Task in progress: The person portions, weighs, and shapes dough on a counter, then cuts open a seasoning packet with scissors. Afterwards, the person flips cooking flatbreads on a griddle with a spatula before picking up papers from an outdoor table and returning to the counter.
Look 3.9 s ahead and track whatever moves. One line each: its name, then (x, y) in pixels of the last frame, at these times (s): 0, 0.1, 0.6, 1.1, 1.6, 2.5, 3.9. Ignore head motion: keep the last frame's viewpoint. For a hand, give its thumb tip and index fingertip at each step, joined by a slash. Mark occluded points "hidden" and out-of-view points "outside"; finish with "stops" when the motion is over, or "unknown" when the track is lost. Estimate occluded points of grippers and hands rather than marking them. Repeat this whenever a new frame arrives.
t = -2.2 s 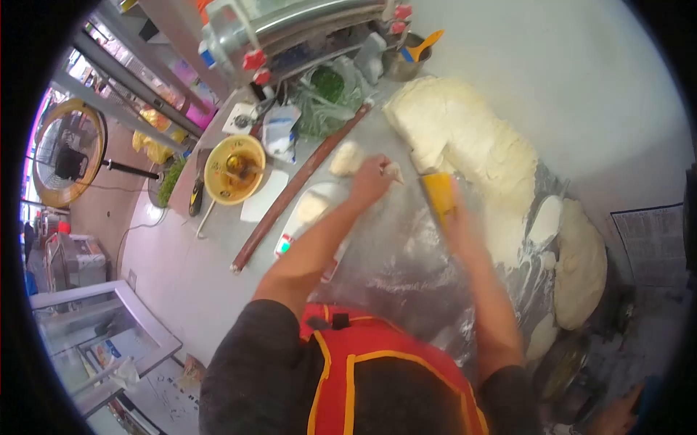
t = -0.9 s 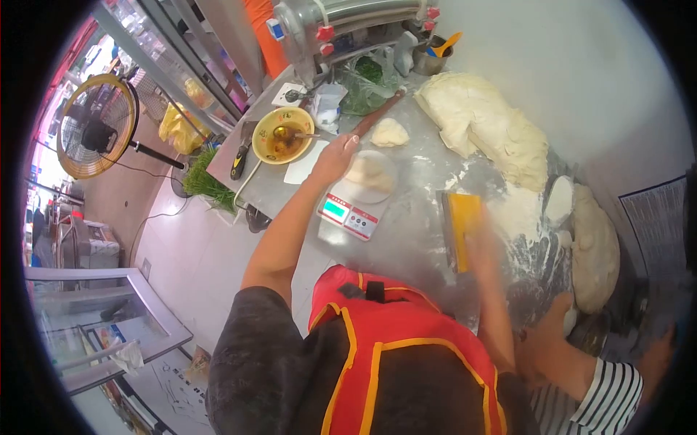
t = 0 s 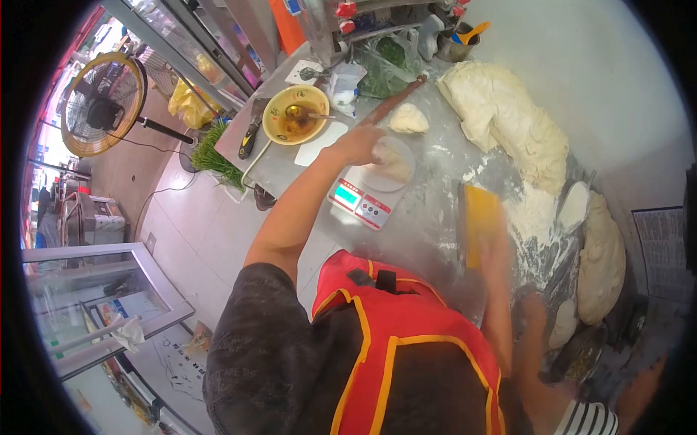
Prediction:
yellow dough scraper: (479, 223) (478, 218) (519, 148) (481, 106) (474, 109) (522, 194) (420, 154)
dough portion: (392, 161) (398, 162) (453, 198) (445, 199) stops
dough portion: hidden hidden hidden hidden (459, 138) (391, 155) (484, 168)
left hand: (379, 162)/(383, 136) (386, 166)/(396, 143) (448, 201)/(454, 188) (477, 127)/(465, 120) (485, 136)/(473, 129) (382, 152)/(381, 133) (358, 154)/(355, 150)
right hand: (487, 236)/(506, 206) (484, 232)/(503, 201) (528, 171)/(536, 160) (501, 117)/(500, 110) (489, 126)/(492, 116) (523, 214)/(530, 209) (443, 172)/(444, 161)

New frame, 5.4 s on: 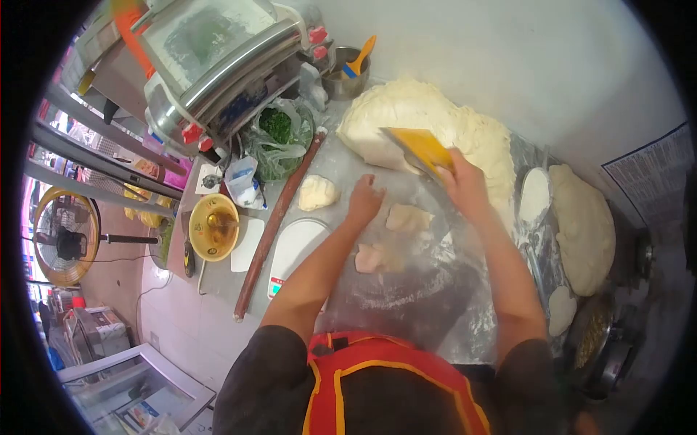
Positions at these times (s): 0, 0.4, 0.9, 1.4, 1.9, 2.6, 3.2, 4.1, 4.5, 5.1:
yellow dough scraper: (417, 150) (367, 137) (357, 141) (435, 179) (390, 179) (456, 294) (447, 344) (472, 352) (480, 353) (461, 336)
dough portion: hidden hidden (360, 160) (380, 175) (386, 159) (475, 262) (476, 313) (442, 298) (455, 279) (323, 235)
left hand: (383, 191)/(372, 177) (375, 163)/(358, 153) (370, 159)/(359, 158) (371, 181)/(355, 179) (384, 155)/(383, 154) (470, 279)/(484, 257) (476, 332)/(492, 314) (434, 311)/(450, 297) (450, 285)/(462, 271) (324, 254)/(322, 232)
right hand: (441, 170)/(445, 157) (390, 142)/(391, 133) (372, 154)/(378, 142) (457, 197)/(457, 187) (399, 185)/(396, 175) (469, 321)/(471, 305) (458, 367)/(459, 359) (473, 381)/(479, 376) (478, 383)/(485, 375) (467, 362)/(472, 354)

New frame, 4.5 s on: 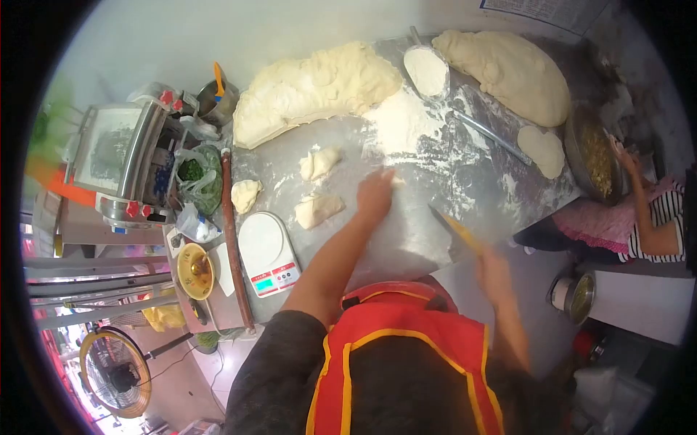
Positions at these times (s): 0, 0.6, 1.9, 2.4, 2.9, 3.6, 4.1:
yellow dough scraper: (457, 229) (417, 223) (240, 132) (233, 143) (249, 126) (290, 181) (267, 215)
dough portion: (394, 182) (256, 218) (246, 237) stops
left hand: (391, 189)/(392, 171) (260, 230)/(246, 214) (266, 190)/(263, 185) (244, 148)/(237, 151) (218, 183)/(221, 178) (220, 249)/(216, 240) (220, 265)/(217, 258)
right hand: (480, 260)/(481, 248) (445, 244)/(442, 233) (255, 126)/(233, 108) (246, 137)/(224, 124) (265, 125)/(247, 97) (307, 180)/(288, 142) (283, 212)/(257, 177)

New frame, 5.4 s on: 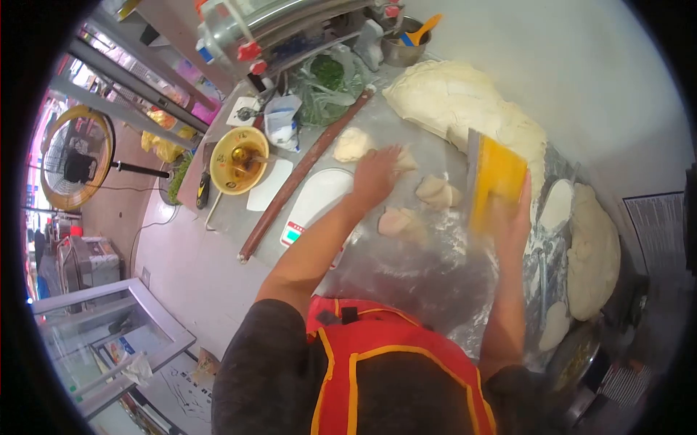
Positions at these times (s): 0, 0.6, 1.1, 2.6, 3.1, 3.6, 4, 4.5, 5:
yellow dough scraper: (494, 181) (433, 94) (404, 73) (512, 324) (519, 343) (513, 339) (490, 312) (442, 291) (342, 264)
dough portion: hidden hidden (395, 94) (435, 280) (478, 250) (449, 267) (351, 200) (329, 199) (329, 199)
left hand: (398, 175)/(395, 150) (409, 111)/(394, 87) (402, 101)/(391, 87) (444, 287)/(457, 273) (473, 263)/(485, 249) (461, 274)/(467, 259) (356, 216)/(349, 191) (289, 195)/(295, 189) (285, 222)/(281, 207)
right hand: (503, 202)/(529, 172) (444, 113)/(454, 79) (415, 95)/(413, 61) (511, 338)/(541, 324) (516, 356)/(547, 348) (512, 350)/(542, 341) (492, 327)/(523, 310) (449, 307)/(480, 278) (360, 280)/(367, 240)

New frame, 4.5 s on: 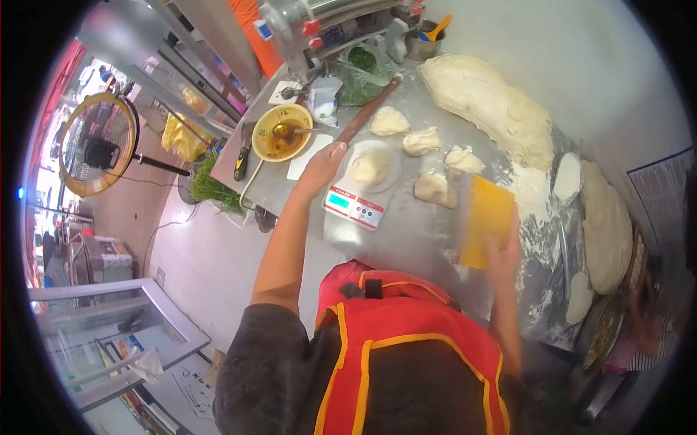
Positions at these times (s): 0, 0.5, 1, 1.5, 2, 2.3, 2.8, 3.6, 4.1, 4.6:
yellow dough scraper: (485, 222) (398, 193) (358, 179) (358, 188) (457, 222) (474, 227) (476, 215) (489, 225) (483, 227) (484, 231)
dough portion: (370, 166) (370, 166) (370, 166) (370, 166) (370, 166) (370, 166) (371, 164) (425, 235) stops
small dough scrap: hidden hidden hidden (327, 174) (329, 130) (360, 101) hidden hidden hidden hidden
left hand: (342, 146)/(343, 147) (332, 178)/(327, 167) (354, 183)/(346, 172) (330, 175)/(325, 174) (329, 128)/(335, 116) (361, 94)/(363, 91) (368, 175)/(357, 152) (379, 231)/(370, 208) (372, 238)/(357, 210) (379, 237)/(370, 215)
right hand: (492, 237)/(515, 206) (414, 208)/(421, 166) (379, 197)/(367, 159) (378, 207)/(367, 173) (471, 235)/(485, 201) (484, 240)/(501, 209) (485, 227)/(500, 198) (498, 240)/(518, 211) (492, 243)/(512, 213) (494, 245)/(513, 215)

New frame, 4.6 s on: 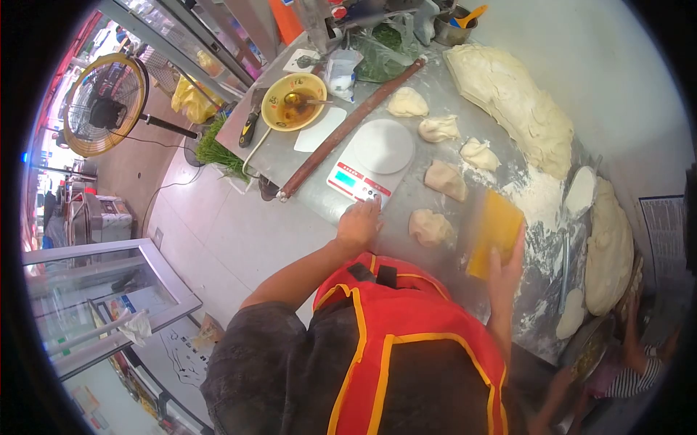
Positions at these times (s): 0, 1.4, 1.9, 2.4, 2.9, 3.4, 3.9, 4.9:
yellow dough scraper: (492, 234) (489, 237) (480, 231) (491, 230) (523, 232) (531, 218) (469, 195) (368, 154)
dough portion: (431, 227) (386, 148) (383, 145) (383, 145) (383, 145) (383, 145) (386, 144) (377, 140)
small dough scrap: hidden hidden (346, 124) (388, 116) (521, 96) hidden hidden hidden
left hand: (383, 222)/(376, 198) (382, 155)/(371, 135) (345, 116)/(350, 116) (391, 117)/(392, 112) (522, 97)/(524, 92) (540, 128)/(543, 124) (372, 158)/(365, 133) (360, 160)/(357, 156)
right hand: (500, 250)/(525, 223) (496, 255)/(522, 228) (487, 251)/(513, 221) (494, 248)/(519, 222) (523, 247)/(547, 230) (532, 234)/(551, 222) (478, 215)/(493, 184) (395, 178)/(380, 144)

